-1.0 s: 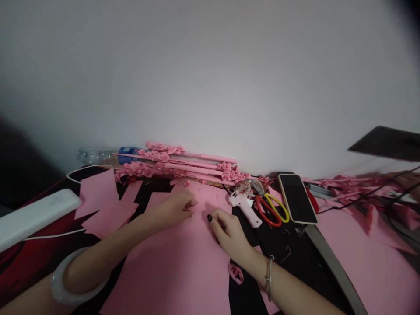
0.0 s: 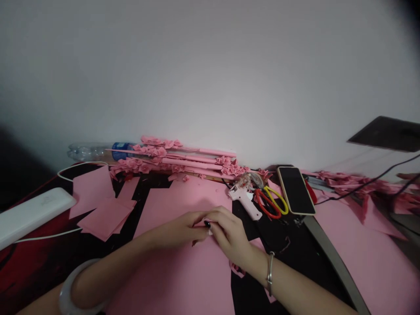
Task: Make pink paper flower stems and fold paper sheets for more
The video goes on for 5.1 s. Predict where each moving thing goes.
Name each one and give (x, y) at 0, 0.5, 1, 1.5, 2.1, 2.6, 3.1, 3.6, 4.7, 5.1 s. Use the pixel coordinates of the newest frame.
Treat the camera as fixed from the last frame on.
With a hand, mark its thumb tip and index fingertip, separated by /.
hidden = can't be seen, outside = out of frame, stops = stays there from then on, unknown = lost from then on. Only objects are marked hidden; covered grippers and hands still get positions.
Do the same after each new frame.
small pink paper scraps: (205, 225) (203, 217) (198, 220) (197, 221) (196, 215) (195, 208) (198, 213) (197, 213) (200, 209) (199, 210)
left hand: (207, 234)/(211, 233) (210, 236)/(211, 228) (210, 243)/(214, 238) (204, 246)/(200, 245) (203, 201)/(210, 211) (197, 197)/(212, 204) (198, 194)/(208, 206) (202, 200)/(213, 198) (200, 193)/(210, 204) (209, 215)/(215, 202)
right hand: (212, 222)/(201, 221) (209, 226)/(201, 206) (208, 224)/(199, 219) (206, 228)/(199, 227) (202, 231)/(199, 217) (212, 217)/(199, 215) (201, 228)/(200, 210) (203, 221)/(203, 223) (222, 198)/(220, 204) (211, 218)/(203, 219)

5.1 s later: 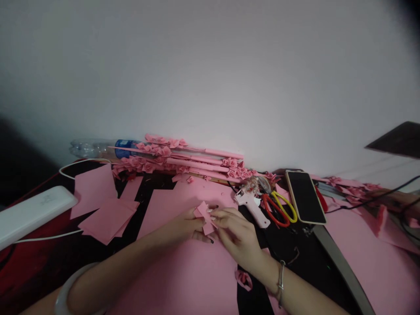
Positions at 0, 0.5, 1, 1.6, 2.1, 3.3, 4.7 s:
small pink paper scraps: (205, 217) (209, 221) (223, 218) (277, 179) stops
white glue gun: (251, 205) (251, 205) (251, 205) (251, 205) (250, 204) (272, 194) (272, 196)
red and yellow scissors: (279, 209) (279, 209) (279, 209) (279, 209) (279, 209) (274, 210) (281, 218)
large pink paper sheet: (189, 264) (189, 264) (189, 264) (189, 264) (189, 264) (189, 264) (177, 263)
left hand: (215, 223)/(222, 208) (215, 218)/(214, 227) (218, 236)/(215, 240) (212, 232)/(205, 243) (190, 199)/(194, 201) (191, 203)/(190, 188) (192, 196)/(188, 202)
right hand: (218, 226)/(210, 228) (226, 224)/(216, 212) (234, 209)/(226, 211) (289, 183)/(288, 171) (263, 216)/(267, 205) (266, 217)/(264, 203) (231, 216)/(234, 209)

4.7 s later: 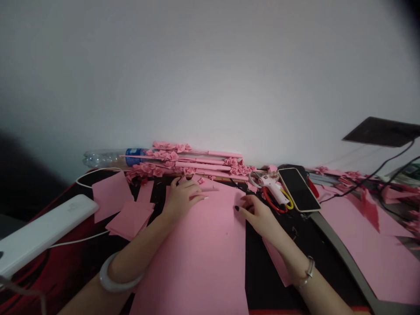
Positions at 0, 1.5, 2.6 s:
large pink paper sheet: (200, 247) (203, 250) (209, 246)
large pink paper sheet: (220, 186) (220, 186) (239, 195)
right hand: (239, 207)/(240, 201) (242, 210)/(242, 200) (241, 191)/(238, 197)

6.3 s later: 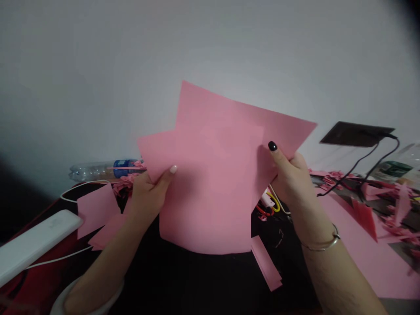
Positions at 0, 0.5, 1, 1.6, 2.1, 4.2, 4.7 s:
large pink paper sheet: (210, 184) (208, 198) (207, 209) (225, 231) (230, 225) (253, 212) (236, 227)
large pink paper sheet: (236, 116) (203, 132) (201, 141) (211, 170) (209, 165) (162, 275) (162, 275)
left hand: (175, 165)/(174, 163) (171, 171)/(170, 164) (175, 183)/(177, 177) (176, 186)/(175, 175) (178, 186)/(189, 186) (185, 222)/(189, 217) (181, 197)/(184, 198)
right hand: (267, 146)/(257, 142) (240, 173)/(239, 166) (232, 179)/(242, 188) (237, 195)/(249, 199) (247, 200)/(254, 208) (276, 200)/(281, 196) (261, 207)/(263, 203)

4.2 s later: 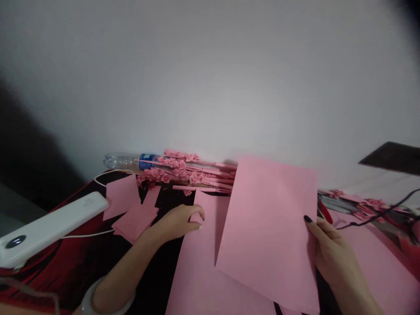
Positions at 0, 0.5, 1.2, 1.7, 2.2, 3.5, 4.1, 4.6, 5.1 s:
large pink paper sheet: (272, 229) (253, 242) (230, 247) (231, 265) (226, 267) (226, 267) (230, 269) (232, 266) (232, 266)
left hand: (199, 225)/(204, 221) (199, 199)/(201, 200) (210, 211)/(213, 213) (211, 208)/(220, 209) (213, 215)/(219, 211) (219, 217)/(219, 214) (222, 219)/(226, 216) (218, 230)/(205, 239) (218, 229)/(212, 241)
right hand: (303, 221)/(308, 218) (284, 225)/(286, 221) (258, 220)/(250, 218) (261, 250)/(243, 230) (253, 257)/(230, 243) (250, 258)/(228, 244) (233, 232)/(227, 209) (237, 229)/(228, 210) (237, 228)/(230, 208)

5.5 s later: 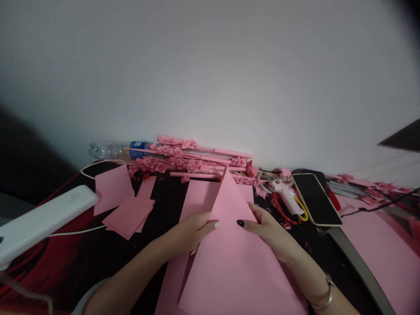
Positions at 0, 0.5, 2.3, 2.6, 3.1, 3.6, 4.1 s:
left hand: (221, 222)/(215, 235) (220, 221)/(215, 236) (198, 255)/(207, 234) (198, 256)/(207, 235) (182, 239)/(198, 221) (178, 235)/(198, 217) (181, 234)/(199, 217)

